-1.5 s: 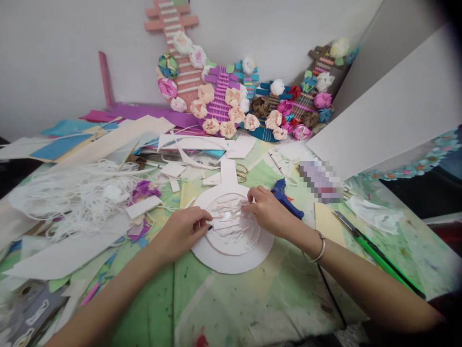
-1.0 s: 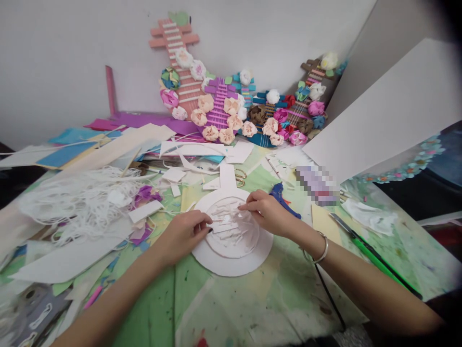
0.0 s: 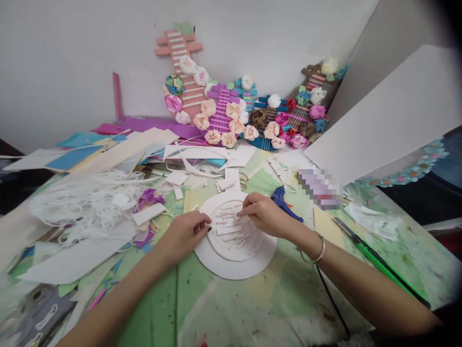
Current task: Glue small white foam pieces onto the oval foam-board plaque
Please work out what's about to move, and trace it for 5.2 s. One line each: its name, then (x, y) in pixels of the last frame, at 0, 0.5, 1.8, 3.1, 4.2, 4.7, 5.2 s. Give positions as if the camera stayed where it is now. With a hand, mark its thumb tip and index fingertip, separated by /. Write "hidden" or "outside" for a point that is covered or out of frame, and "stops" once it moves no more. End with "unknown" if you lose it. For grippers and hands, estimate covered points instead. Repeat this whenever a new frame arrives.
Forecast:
wide white foam rectangle: (149, 213) (149, 213) (149, 213) (149, 213) (143, 198) (127, 217) (128, 221)
long thin white foam stick: hidden hidden hidden hidden (258, 187) (262, 198) (282, 249)
left hand: (206, 226)/(211, 226) (200, 219)/(203, 219) (181, 207)/(181, 210) (144, 213)/(151, 209) (144, 185)/(143, 190) (146, 202)/(147, 194) unknown
right hand: (252, 211)/(237, 216) (238, 209)/(237, 210) (207, 176)/(207, 176) unknown

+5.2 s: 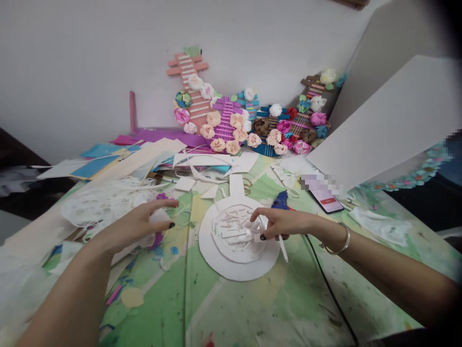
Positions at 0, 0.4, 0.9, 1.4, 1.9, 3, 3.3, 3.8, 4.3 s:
gold-handled scissors: (246, 187) (246, 187) (246, 187) hidden hidden (269, 175) (286, 186) (291, 217) (306, 219)
wide white foam rectangle: (142, 223) (141, 226) (209, 221) (216, 232) stops
short flat white foam strip: (254, 227) (265, 244) (252, 279) (262, 273) stops
long thin white foam stick: (283, 249) (302, 252) (279, 309) (290, 289) stops
right hand: (263, 238)/(252, 224) (271, 243)/(253, 230) (260, 269)/(252, 275) (242, 188)/(242, 183) (245, 188)/(235, 168) (263, 181)/(269, 182) (273, 183)/(280, 192) (280, 213)/(282, 220) (296, 220)/(292, 225)

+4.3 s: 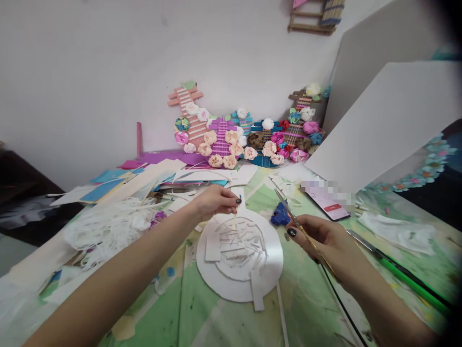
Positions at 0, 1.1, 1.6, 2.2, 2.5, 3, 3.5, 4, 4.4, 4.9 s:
gold-handled scissors: (299, 226) (298, 241) (288, 244) (285, 239) (274, 254) (261, 267) (258, 273) (257, 269) (256, 267) (269, 250)
left hand: (242, 203)/(238, 205) (228, 202)/(228, 198) (221, 208)/(221, 207) (236, 207)/(235, 205) (238, 222)/(236, 220) (234, 242)/(229, 244) (233, 247)/(229, 248) (233, 245)/(227, 245) (233, 246)/(227, 247) (234, 229)/(226, 229)
right hand: (287, 227)/(288, 234) (282, 239)/(282, 243) (274, 240)/(275, 245) (271, 233)/(273, 242) (256, 251)/(273, 264) (246, 264)/(262, 278) (244, 269)/(256, 282) (243, 265)/(255, 281) (244, 264)/(257, 279) (253, 243)/(264, 262)

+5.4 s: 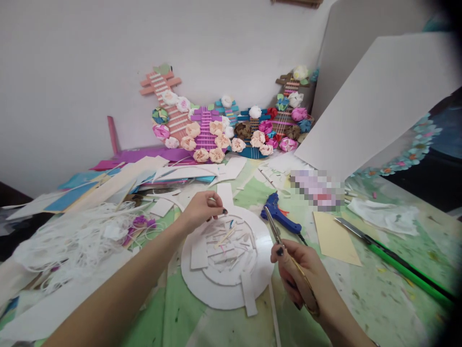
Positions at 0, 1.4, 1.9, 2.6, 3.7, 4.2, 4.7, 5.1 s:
triangular white foam scrap: hidden hidden hidden hidden hidden hidden (189, 218) (201, 225)
left hand: (226, 210)/(220, 206) (223, 202)/(228, 201) (238, 189)/(241, 192) (218, 216)/(222, 218) (217, 221)/(218, 231) (197, 205)/(204, 204) (191, 208)/(185, 204) (198, 209)/(198, 215)
right hand: (272, 244)/(272, 263) (277, 248)/(276, 267) (279, 248)/(280, 268) (277, 253)/(276, 271) (278, 253)/(278, 273) (278, 252)/(275, 270) stops

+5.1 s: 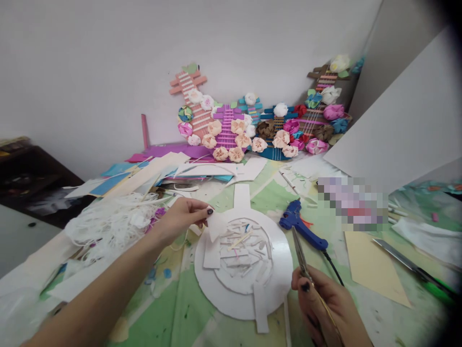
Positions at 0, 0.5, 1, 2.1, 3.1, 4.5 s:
gold-handled scissors: (308, 277) (285, 292) (269, 293) (299, 281) (309, 283) (268, 321)
short flat white foam strip: (261, 308) (261, 308) (261, 308) (261, 308) (261, 308) (235, 283)
triangular white foam scrap: (216, 227) (213, 224) (206, 231) stops
left hand: (214, 210)/(214, 215) (210, 217)/(213, 227) (241, 252)/(238, 267) (248, 234)/(253, 224) (249, 237)/(256, 232) (239, 289)/(235, 279)
right hand: (296, 273)/(293, 292) (270, 296)/(281, 314) (251, 293)/(271, 320) (286, 270)/(282, 291) (294, 270)/(287, 287) (248, 327)/(268, 346)

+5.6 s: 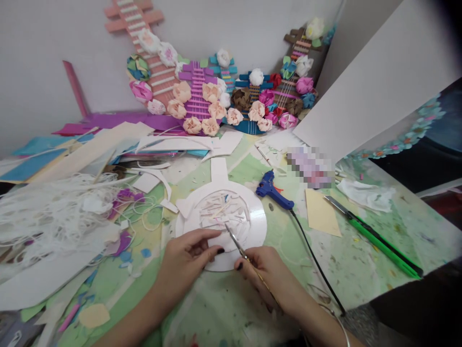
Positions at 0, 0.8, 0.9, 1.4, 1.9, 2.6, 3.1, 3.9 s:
gold-handled scissors: (249, 263) (241, 268) (240, 267) (240, 265) (260, 243) (277, 247) (301, 249) (290, 249)
short flat white foam strip: (222, 241) (219, 242) (219, 242) (218, 240) (215, 234) (212, 237) (209, 238) hidden
left hand: (218, 245)/(220, 234) (222, 243)/(218, 244) (223, 243)/(219, 245) (221, 243)/(217, 241) (211, 233)/(214, 230) (208, 236)/(209, 238) (204, 235)/(208, 236) (204, 244)/(209, 247)
right hand: (233, 261)/(247, 280) (224, 275)/(232, 280) (222, 273)/(231, 279) (226, 266)/(227, 280) (248, 239)/(256, 260) (261, 245)/(268, 262) (286, 247)/(289, 255) (289, 256)/(291, 243)

